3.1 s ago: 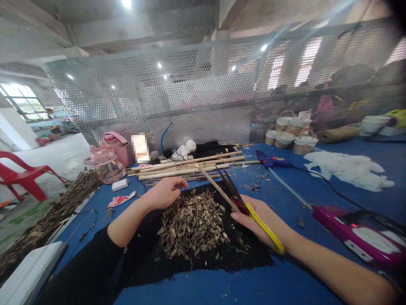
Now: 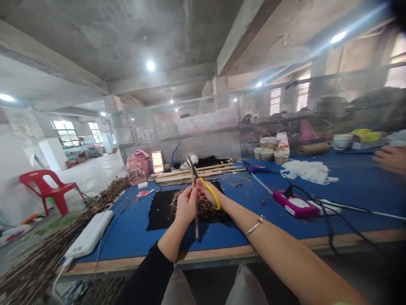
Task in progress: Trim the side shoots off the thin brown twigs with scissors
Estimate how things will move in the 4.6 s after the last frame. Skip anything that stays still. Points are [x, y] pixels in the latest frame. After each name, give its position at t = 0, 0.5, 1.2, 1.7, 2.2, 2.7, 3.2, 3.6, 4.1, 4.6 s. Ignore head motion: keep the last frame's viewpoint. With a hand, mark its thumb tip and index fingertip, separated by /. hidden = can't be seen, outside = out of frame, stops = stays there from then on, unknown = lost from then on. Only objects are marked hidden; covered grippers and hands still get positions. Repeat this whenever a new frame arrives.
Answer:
scissors with yellow and red handles: [202, 182] [202, 183] [199, 189] [198, 197] [199, 197] [199, 198] [199, 196] [201, 189] [199, 191] [199, 193]
thin brown twig: [196, 206] [195, 208] [190, 216] [189, 225] [185, 226] [186, 229] [185, 228] [184, 219] [189, 218] [191, 219]
left hand: [198, 189]/[200, 194] [197, 190]/[200, 194] [193, 198]/[198, 202] [190, 206]/[195, 209] [189, 206]/[193, 207] [190, 208]/[195, 209] [189, 206]/[192, 209] [183, 201]/[187, 203] [191, 203]/[193, 206] [192, 203]/[196, 206]
right hand: [198, 179]/[199, 190] [195, 181]/[198, 191] [190, 192]/[198, 199] [190, 202]/[200, 201] [192, 203]/[202, 198] [192, 204]/[202, 198] [192, 201]/[202, 196] [195, 188]/[199, 201] [192, 191]/[197, 203] [193, 189]/[198, 207]

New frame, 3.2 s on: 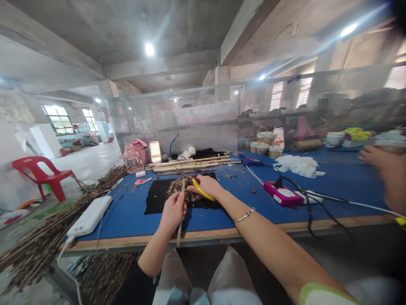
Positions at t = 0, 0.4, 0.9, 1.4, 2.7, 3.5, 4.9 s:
thin brown twig: [181, 211] [180, 203] [186, 202] [187, 203] [188, 209] stops
right hand: [188, 188]/[198, 184] [192, 176]/[195, 189] [189, 178]/[193, 190] [190, 176]/[194, 193] [190, 176]/[197, 191] [184, 183]/[190, 196] [182, 192]/[191, 195]

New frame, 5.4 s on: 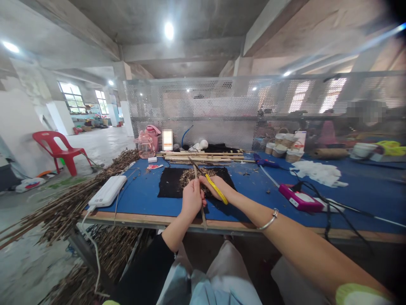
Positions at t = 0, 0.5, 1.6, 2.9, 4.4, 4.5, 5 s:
left hand: [199, 179]/[202, 189] [198, 179]/[202, 186] [200, 181]/[204, 189] [204, 182]/[207, 191] [200, 182]/[203, 191] [201, 182]/[203, 192] [202, 186]/[204, 189]
right hand: [198, 178]/[204, 191] [199, 179]/[205, 191] [198, 185]/[206, 192] [198, 182]/[207, 185] [203, 188]/[212, 182] [204, 188]/[214, 183] [204, 188]/[214, 187]

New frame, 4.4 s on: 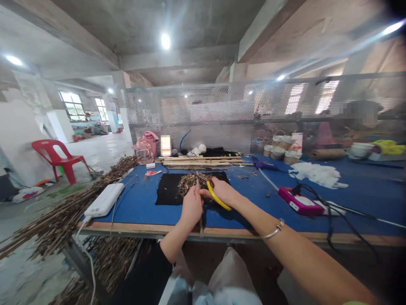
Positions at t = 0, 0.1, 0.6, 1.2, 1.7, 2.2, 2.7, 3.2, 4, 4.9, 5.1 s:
scissors with yellow and red handles: [210, 188] [211, 189] [211, 189] [213, 188] [213, 187] [211, 186] [224, 172] [234, 172] [225, 173] [212, 189] [214, 186]
left hand: [198, 187]/[201, 197] [198, 188]/[201, 197] [200, 192]/[202, 195] [198, 189]/[202, 195] [199, 189]/[203, 197] [198, 188]/[202, 197] [198, 188]/[202, 195] [198, 188]/[202, 194] [199, 188]/[202, 193] [203, 187]/[206, 190] [207, 186]/[208, 190]
right hand: [202, 194]/[211, 187] [203, 193]/[212, 188] [202, 193]/[212, 192] [204, 190]/[216, 191] [205, 193]/[216, 185] [203, 191]/[214, 189] [217, 167]/[220, 174] [228, 168]/[227, 177] [215, 174]/[220, 177] [203, 197]/[208, 185] [204, 192]/[209, 185]

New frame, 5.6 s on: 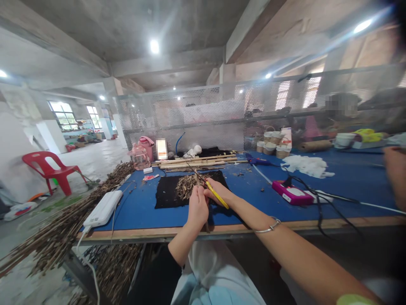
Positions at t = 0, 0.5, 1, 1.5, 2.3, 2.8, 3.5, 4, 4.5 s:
scissors with yellow and red handles: [209, 186] [207, 184] [203, 180] [201, 183] [206, 185] [219, 173] [218, 178] [216, 176] [205, 183]
thin brown twig: [203, 204] [202, 202] [200, 201] [200, 202] [199, 202] [191, 205] [194, 203] [195, 202] [201, 203]
left hand: [202, 187]/[205, 194] [200, 186]/[204, 195] [198, 183]/[202, 189] [196, 186]/[200, 190] [197, 185]/[201, 194] [188, 187]/[192, 194] [193, 186]/[197, 187] [194, 185]/[198, 188] [200, 185]/[200, 188]
right hand: [200, 193]/[204, 187] [199, 193]/[202, 186] [196, 181]/[202, 190] [191, 185]/[200, 192] [200, 177]/[207, 196] [222, 159]/[217, 180] [225, 165]/[214, 186] [217, 167]/[212, 186] [198, 189]/[205, 200]

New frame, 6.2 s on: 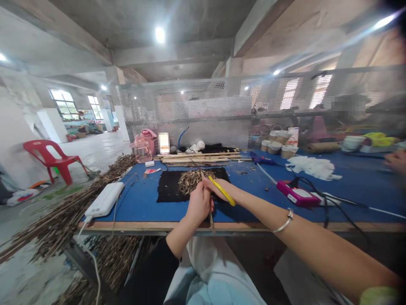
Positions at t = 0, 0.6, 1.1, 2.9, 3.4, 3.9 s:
scissors with yellow and red handles: hidden [231, 165] [232, 166] [222, 171] [217, 174] [218, 174]
thin brown twig: [208, 202] [204, 203] [203, 192] [205, 187] [209, 188] [212, 190]
left hand: [210, 185]/[213, 191] [203, 186]/[206, 191] [212, 178]/[213, 183] [205, 169]/[207, 173] [212, 171]/[211, 175] [212, 173]/[213, 176]

